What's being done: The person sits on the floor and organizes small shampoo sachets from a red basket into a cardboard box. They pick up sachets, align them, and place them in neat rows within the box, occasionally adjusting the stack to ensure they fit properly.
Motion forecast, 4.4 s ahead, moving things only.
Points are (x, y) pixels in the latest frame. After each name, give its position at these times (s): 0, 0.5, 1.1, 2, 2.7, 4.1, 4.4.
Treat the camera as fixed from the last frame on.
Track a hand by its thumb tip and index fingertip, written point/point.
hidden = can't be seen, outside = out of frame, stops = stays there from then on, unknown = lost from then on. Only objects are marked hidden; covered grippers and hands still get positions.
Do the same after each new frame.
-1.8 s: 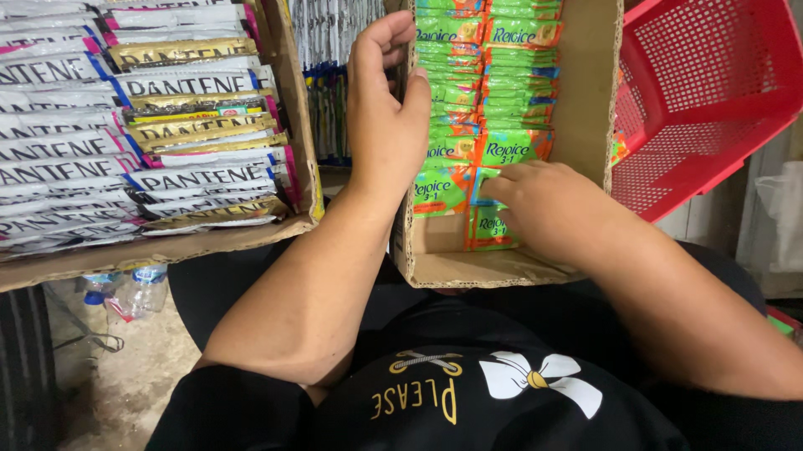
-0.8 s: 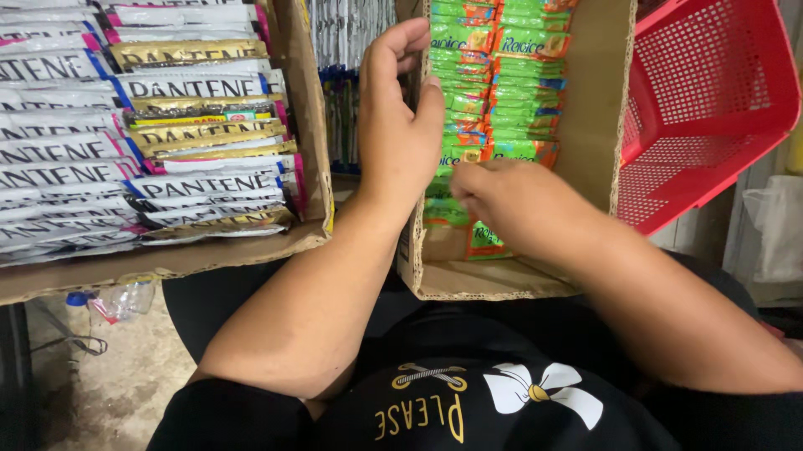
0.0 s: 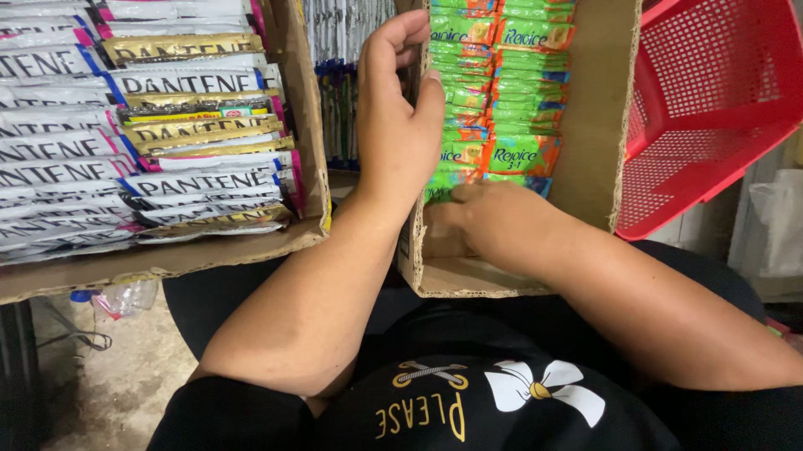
green Rejoice 3-in-1 sachet: (445, 192) (446, 215) (441, 224) (443, 233) (445, 217) (449, 189) (448, 190)
right hand: (465, 236)/(432, 214) (500, 220)/(475, 204) (511, 227)/(501, 218) (482, 257)/(455, 243) (483, 241)/(462, 214) (483, 235)/(442, 215) (477, 240)/(434, 226)

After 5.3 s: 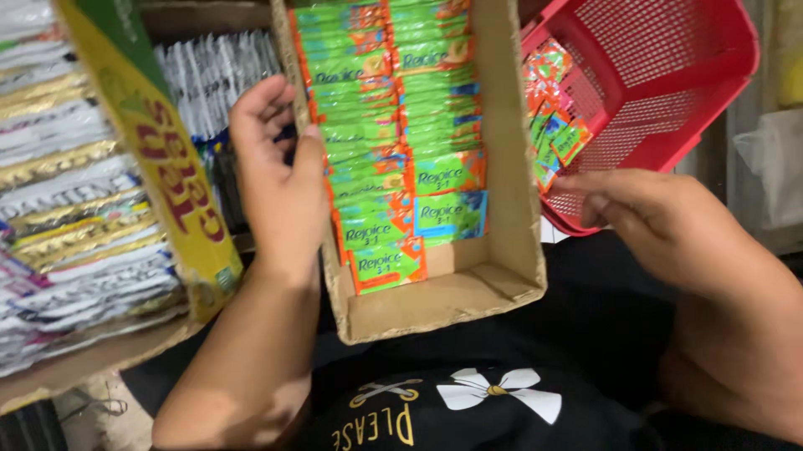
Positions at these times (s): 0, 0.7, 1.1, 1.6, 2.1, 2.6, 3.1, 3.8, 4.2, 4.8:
bunch of orange-green sachets: hidden hidden hidden (522, 147) (580, 106) (527, 172) (452, 227) (425, 218) (426, 219) (377, 190)
left hand: (316, 122)/(277, 74) (308, 132)/(267, 84) (300, 136)/(259, 92) (300, 136)/(262, 91) (309, 123)/(276, 82) (368, 169)/(346, 127) (447, 240)/(442, 204) (413, 236)/(403, 215) (420, 241)/(419, 186) (392, 197)/(410, 166)
right hand: (609, 207)/(564, 179) (543, 154)/(506, 142) (513, 158)/(505, 155) (524, 140)/(521, 134) (607, 106)/(608, 89) (567, 182)/(574, 164) (479, 226)/(471, 197) (475, 218)/(487, 198) (482, 221)/(494, 198) (542, 189)/(539, 193)

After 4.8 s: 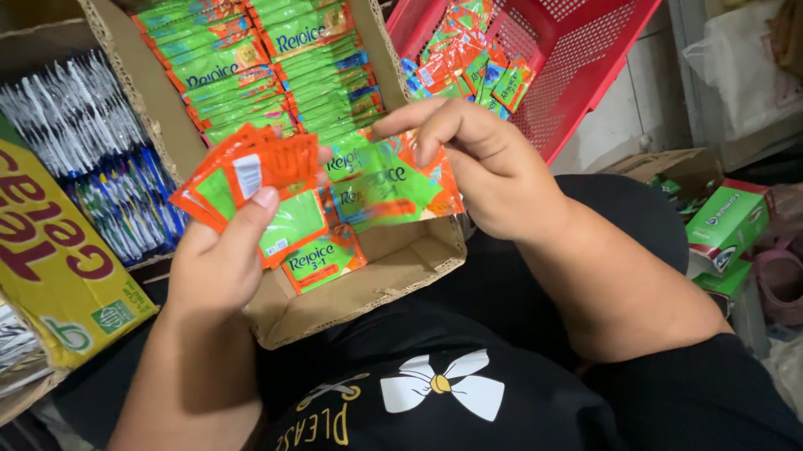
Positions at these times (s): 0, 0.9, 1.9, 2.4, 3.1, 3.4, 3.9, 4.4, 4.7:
bunch of orange-green sachets: (251, 188) (150, 178) (157, 175) (148, 175) (175, 176) (244, 191) (147, 189) (127, 191) (121, 189)
green Rejoice 3-in-1 sachet: (395, 188) (256, 249) (321, 211) (318, 203) (238, 252) stops
green-orange Rejoice sachet: hidden hidden hidden hidden hidden (298, 177) (343, 167) (333, 208) (346, 212)
left hand: (270, 193)/(291, 150) (147, 181)/(168, 119) (153, 177)/(173, 113) (149, 179)/(171, 116) (184, 181)/(196, 119) (282, 200)/(262, 142) (143, 177)/(160, 118) (114, 184)/(129, 118) (105, 182)/(121, 116)
right hand: (438, 155)/(426, 163) (383, 205)/(371, 199) (395, 224)/(376, 211) (400, 237)/(391, 227) (332, 237)/(320, 228) (332, 195)/(331, 173) (382, 150)/(379, 133) (374, 218)/(353, 222) (368, 217)/(368, 207)

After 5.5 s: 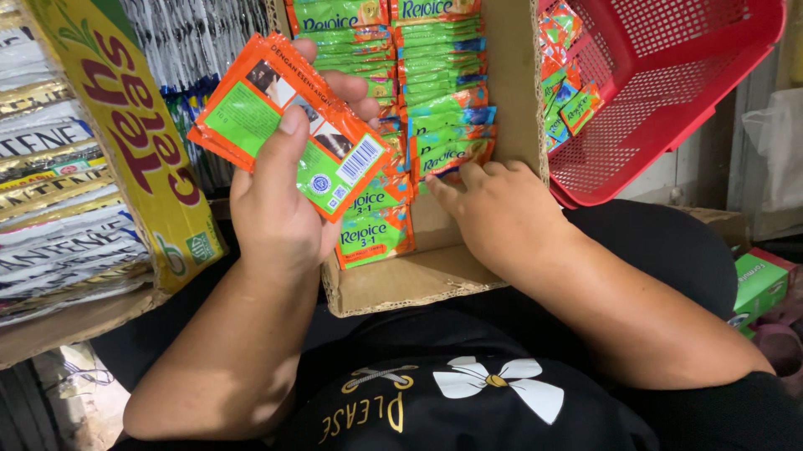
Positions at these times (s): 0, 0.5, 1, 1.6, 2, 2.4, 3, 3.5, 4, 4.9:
bunch of orange-green sachets: (291, 125) (317, 132) (371, 172) (292, 138) (291, 133) (367, 163) (420, 172) (357, 238) (364, 214) (386, 236)
green-orange Rejoice sachet: (454, 159) (443, 187) (443, 220) (443, 220) hidden hidden hidden hidden hidden hidden
green Rejoice 3-in-1 sachet: hidden hidden (444, 176) (440, 178) (436, 207) (453, 213) stops
left hand: (292, 114)/(307, 59) (316, 116)/(341, 69) (412, 180)/(410, 155) (270, 118)/(328, 97) (251, 117)/(319, 87) (341, 152)/(395, 101) (260, 86)/(234, 52) (302, 90)/(267, 45) (299, 90)/(268, 44) (307, 92)/(281, 34)
right hand: (467, 207)/(430, 174) (461, 215)/(431, 188) (462, 188)/(450, 174) (486, 193)/(463, 187) (464, 221)/(467, 216) (444, 190)/(430, 147) (442, 184)/(442, 151) (364, 246)/(347, 234) (400, 244)/(373, 232) (568, 97)/(560, 67)

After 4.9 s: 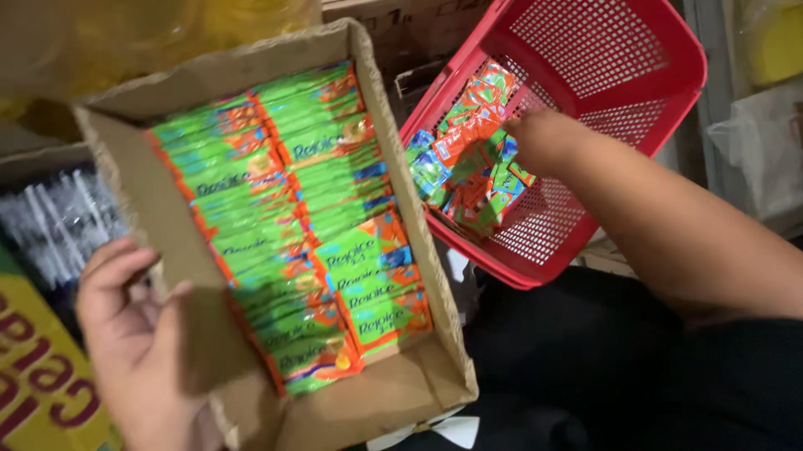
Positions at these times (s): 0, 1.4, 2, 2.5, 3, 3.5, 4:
fanned bunch of orange sachets: hidden (600, 228) (330, 347) (340, 346) (308, 324) (123, 324) (121, 334)
green-orange Rejoice sachet: hidden hidden hidden hidden (410, 412) (361, 419) (377, 357)
left hand: (189, 290)/(139, 253) (196, 294)/(139, 272) (303, 403)/(344, 305) (345, 381)/(331, 289) (317, 361)/(299, 282) (158, 362)/(102, 305) (159, 363)/(108, 314)
right hand: (520, 159)/(507, 127) (595, 248)/(584, 201) (332, 393)/(328, 313) (371, 326)/(378, 284) (507, 353)/(486, 350) (401, 402)/(381, 390) (407, 371)/(402, 357)

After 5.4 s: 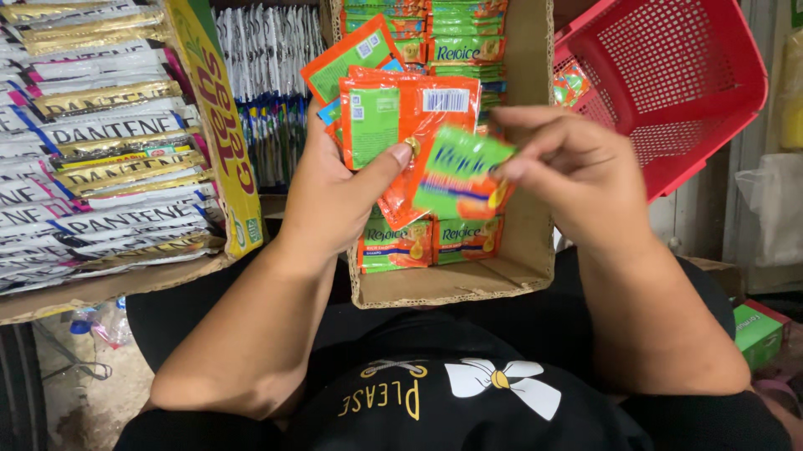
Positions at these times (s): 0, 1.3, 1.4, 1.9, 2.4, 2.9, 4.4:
fanned bunch of orange sachets: (391, 125) (394, 122) (416, 141) (427, 156) (403, 132) (383, 120) (382, 107)
green-orange Rejoice sachet: (462, 173) (468, 237) (468, 237) (468, 237) (468, 237) (468, 237) hidden
green-orange Rejoice sachet: hidden hidden hidden (455, 148) (533, 70) (459, 155) (458, 230)
left hand: (401, 151)/(363, 86) (400, 144)/(348, 76) (419, 164)/(376, 82) (436, 184)/(406, 95) (407, 150)/(373, 84) (400, 145)/(371, 81) (381, 124)/(350, 71)
right hand: (516, 165)/(521, 155) (473, 190)/(478, 171) (491, 169)/(509, 128) (503, 158)/(515, 141) (580, 125)/(589, 110) (508, 165)/(510, 150) (477, 248)/(468, 218)

